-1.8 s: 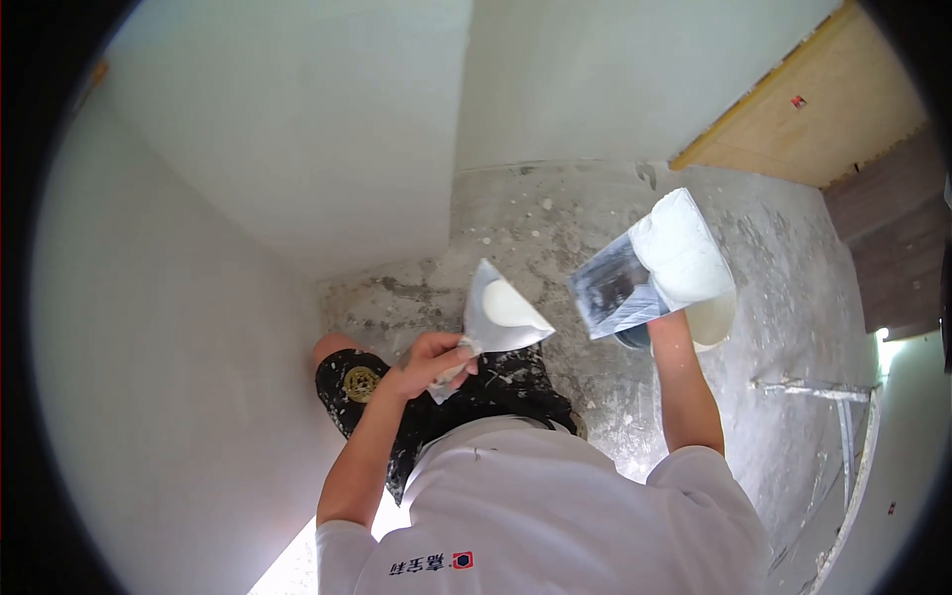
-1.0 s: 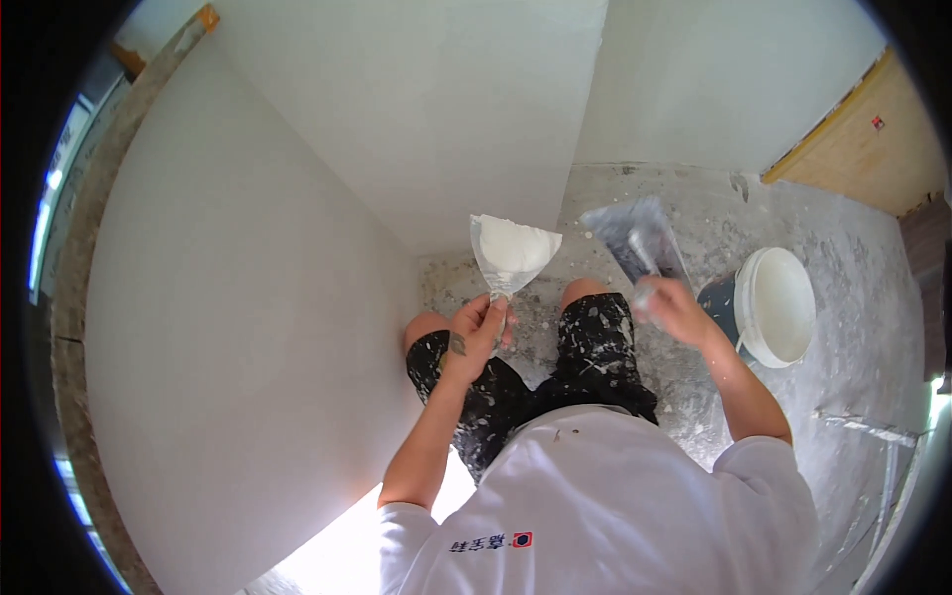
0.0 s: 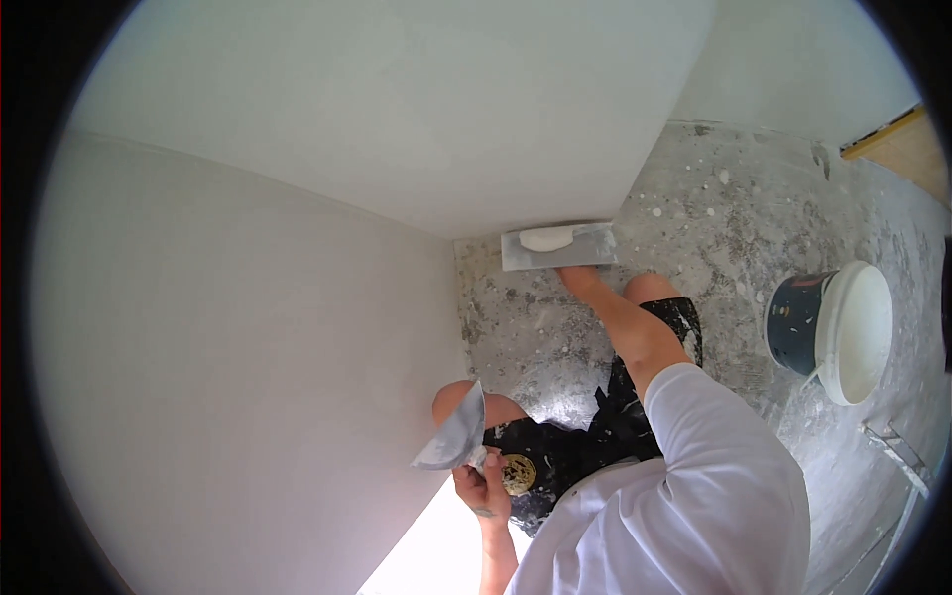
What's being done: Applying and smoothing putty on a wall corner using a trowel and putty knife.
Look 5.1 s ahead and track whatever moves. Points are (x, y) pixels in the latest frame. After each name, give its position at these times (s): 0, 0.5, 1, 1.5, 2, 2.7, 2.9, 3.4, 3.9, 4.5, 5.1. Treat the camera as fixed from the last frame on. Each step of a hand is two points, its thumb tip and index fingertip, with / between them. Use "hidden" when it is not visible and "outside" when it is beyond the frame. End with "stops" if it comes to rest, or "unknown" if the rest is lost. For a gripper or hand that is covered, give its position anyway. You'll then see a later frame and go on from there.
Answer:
rectangular steel trowel: (558, 247) (551, 231) (466, 60) hidden (810, 309) (678, 378) (655, 355) (588, 234) (590, 244) (605, 220) (615, 219)
wide putty knife: (458, 436) (455, 429) (477, 387) (550, 379) (704, 393) (601, 421) (561, 353) (468, 359) (457, 355) (444, 360) (444, 361)
left hand: (490, 455)/(481, 451) (486, 451)/(480, 446) (503, 419)/(500, 416) (548, 421)/(556, 413) (660, 430)/(661, 431) (593, 399)/(595, 379) (517, 385)/(518, 367) (472, 396)/(457, 383) (462, 390)/(446, 380) (459, 393)/(442, 390) (458, 389)/(445, 390)
right hand: (553, 263)/(552, 243) (543, 261)/(545, 235) (488, 186)/(482, 104) unknown

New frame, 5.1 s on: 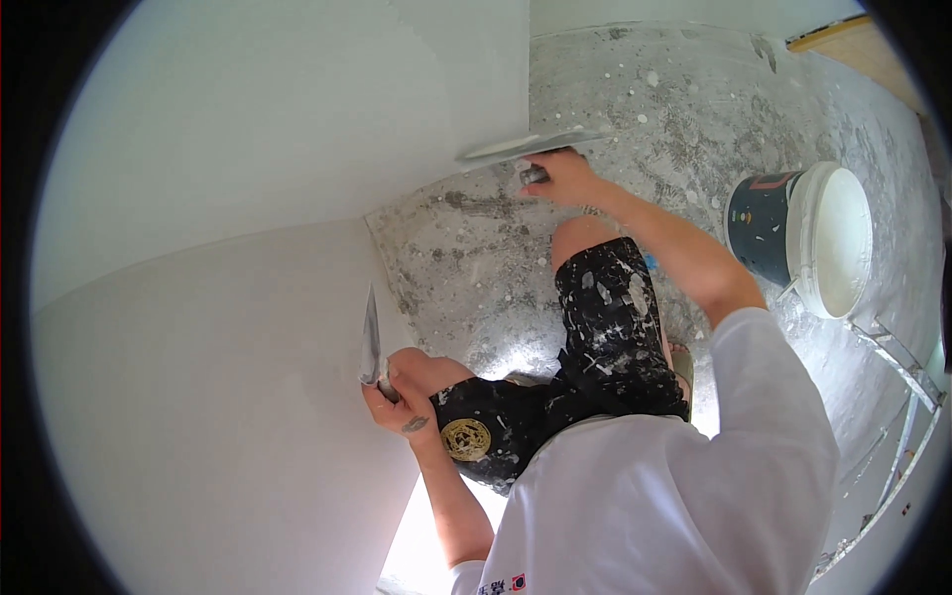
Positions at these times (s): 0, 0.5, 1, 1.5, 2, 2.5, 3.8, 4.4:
rectangular steel trowel: (533, 147) (697, 180) (546, 242) (374, 212) (441, 166) (594, 137) (607, 341) (510, 166)
wide putty knife: (372, 344) (529, 299) (518, 313) (476, 405) (459, 411) (473, 365) (545, 364) (414, 364)
left hand: (392, 369)/(382, 372) (507, 337)/(517, 334) (498, 363)/(518, 365) (476, 439)/(497, 427) (464, 443)/(483, 429) (474, 404)/(493, 400) (501, 371)/(500, 357) (449, 388)/(441, 382)
right hand: (525, 192)/(524, 163) (707, 188)/(713, 168) (581, 245)/(588, 237) (363, 246)/(374, 252) (429, 199)/(426, 180) (583, 177)/(582, 158) (602, 374)/(584, 340) (503, 197)/(505, 162)

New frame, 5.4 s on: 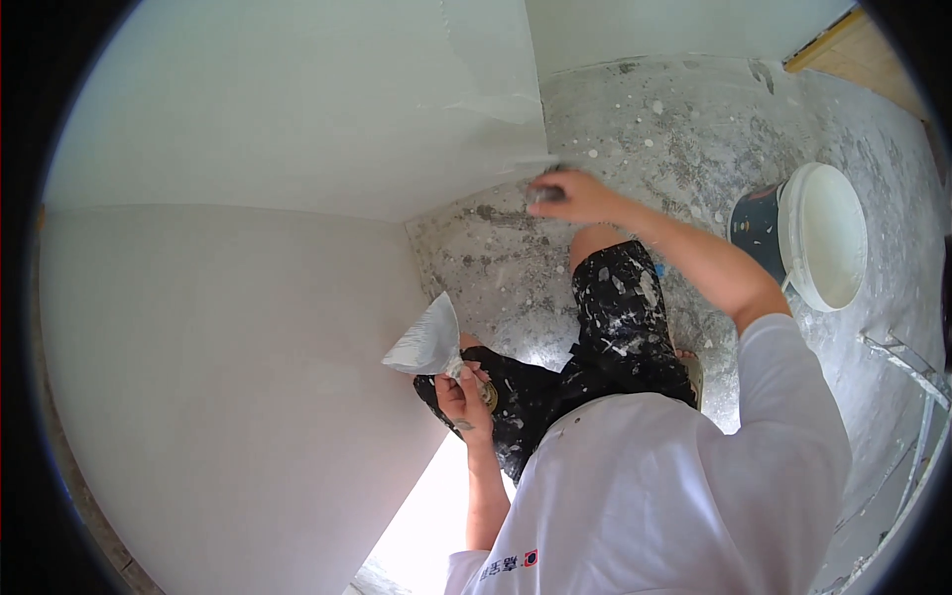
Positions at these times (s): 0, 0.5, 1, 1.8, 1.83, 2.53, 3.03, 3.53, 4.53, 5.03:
rectangular steel trowel: (541, 173) (494, 137) (537, 157) (516, 152) (515, 144) (687, 161) (656, 223) (533, 172) hidden outside
wide putty knife: (431, 344) (440, 341) (443, 337) (437, 358) (436, 359) (618, 286) (484, 224) (481, 327) (475, 321) (504, 307)
left hand: (465, 369)/(462, 366) (471, 368)/(468, 363) (475, 366)/(471, 362) (471, 381)/(467, 375) (471, 380)/(468, 373) (575, 322)/(585, 327) (496, 285)/(506, 276) (489, 362)/(482, 355) (491, 357)/(497, 357) (509, 352)/(520, 347)
right hand: (534, 211)/(532, 191) (509, 188)/(498, 152) (535, 196)/(537, 191) (527, 194)/(526, 163) (534, 186)/(530, 154) (674, 183)/(672, 160) (666, 298)/(656, 276) (526, 228)/(522, 191) outside outside

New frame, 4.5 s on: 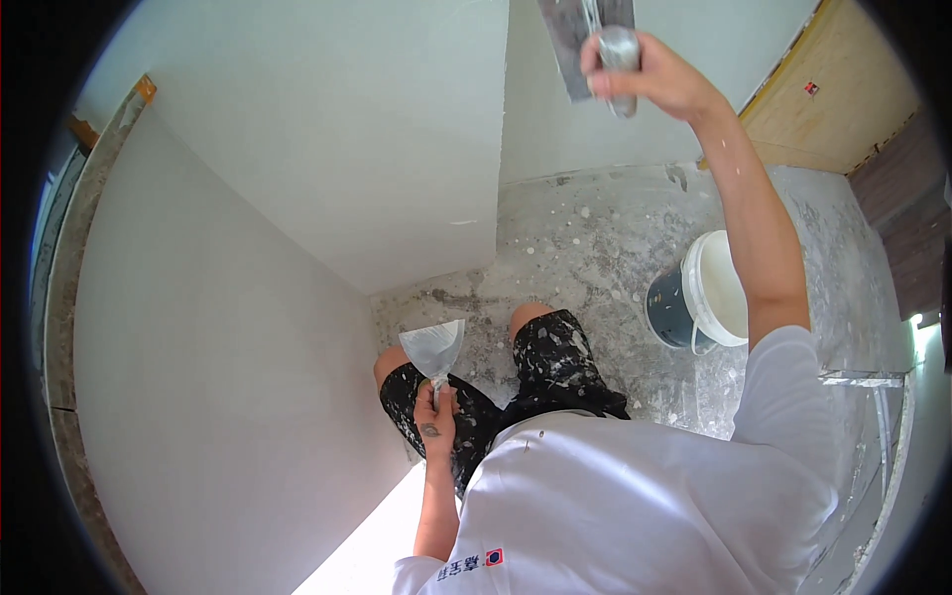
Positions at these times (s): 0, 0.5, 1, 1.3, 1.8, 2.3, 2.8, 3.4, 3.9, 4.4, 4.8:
rectangular steel trowel: (586, 33) (557, 64) (560, 68) (642, 155) (713, 254) (748, 312) (711, 345) (712, 231) (645, 217) (609, 232) (587, 245)
wide putty knife: (433, 353) (460, 334) (451, 342) (518, 288) (641, 228) (568, 251) (586, 351) (613, 320) (546, 237) (543, 244) (542, 310)
left hand: (445, 385)/(449, 388) (463, 372)/(471, 372) (454, 376)/(464, 375) (497, 317)/(505, 326) (621, 258)/(623, 275) (558, 288)/(558, 299) (573, 385)/(568, 375) (585, 338)/(589, 353) (541, 286)/(556, 296) (548, 285)/(552, 292) (557, 350)/(551, 343)
right hand: (599, 78)/(585, 69) (568, 75)/(575, 77) (573, 74)/(578, 82) (655, 141)/(642, 138) (721, 277)/(723, 270) (760, 283)/(749, 298) (731, 356)/(725, 353) (708, 236)/(700, 213) (647, 241)/(654, 232) (602, 283)/(611, 265) (603, 276)/(608, 256)

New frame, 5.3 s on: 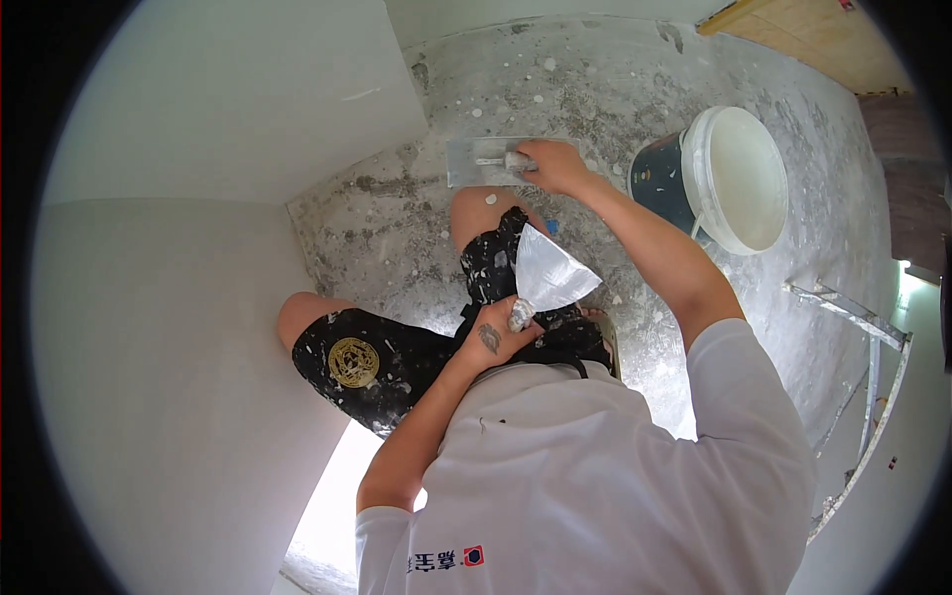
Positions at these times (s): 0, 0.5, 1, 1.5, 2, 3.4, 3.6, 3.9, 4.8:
rectangular steel trowel: (492, 161) (485, 164) (494, 180) (529, 133) (442, 127) (489, 64) (488, 77) (483, 99) (407, 253)
wide putty knife: (547, 275) (535, 273) (531, 269) (474, 208) (329, 257) (323, 301) (328, 293) (353, 237) (277, 284)
left hand: (538, 330)/(529, 318) (537, 327)/(525, 318) (533, 327)/(525, 313) (482, 247)/(492, 255) (352, 288)/(372, 287) (341, 329)/(359, 322) (347, 318)/(361, 309) (352, 283)/(367, 278) (302, 329)/(321, 327)
right hand: (526, 175)/(519, 151) (520, 174)/(513, 155) (535, 183)/(526, 163) (540, 178)/(545, 160) (457, 152)/(443, 178) (464, 97)/(458, 85) (487, 116)/(483, 104) (489, 102)/(490, 91) (386, 201)/(388, 217)

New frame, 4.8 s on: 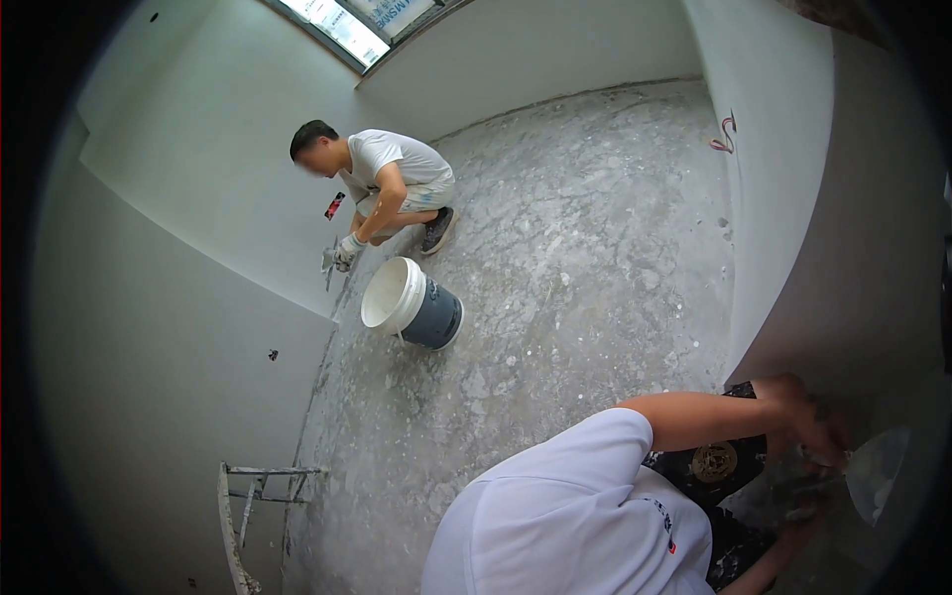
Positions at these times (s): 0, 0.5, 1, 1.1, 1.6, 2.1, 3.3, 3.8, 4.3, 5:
rectangular steel trowel: (785, 491) (778, 494) (772, 493) (771, 493) (770, 491) (767, 509) (859, 523) (897, 446) (929, 396) hidden
wide putty knife: (873, 473) (873, 472) (869, 475) (869, 475) (870, 476) (867, 494) (884, 435) (832, 433) (839, 412) (839, 430)
left hand: (842, 463)/(830, 470) (839, 469)/(828, 473) (838, 471)/(824, 474) (838, 471)/(824, 474) (837, 470)/(825, 474) (832, 487)/(823, 485) (856, 439)/(851, 444) (809, 434)/(803, 451) (810, 422)/(804, 442) (813, 434)/(805, 453)
right hand: (825, 499)/(816, 495) (811, 505)/(799, 509) (809, 506)/(798, 504) (808, 506)/(799, 503) (809, 506)/(800, 500) (804, 521)/(801, 505) (832, 535)/(820, 525) (883, 434)/(874, 429) (920, 375)/(922, 375) unknown

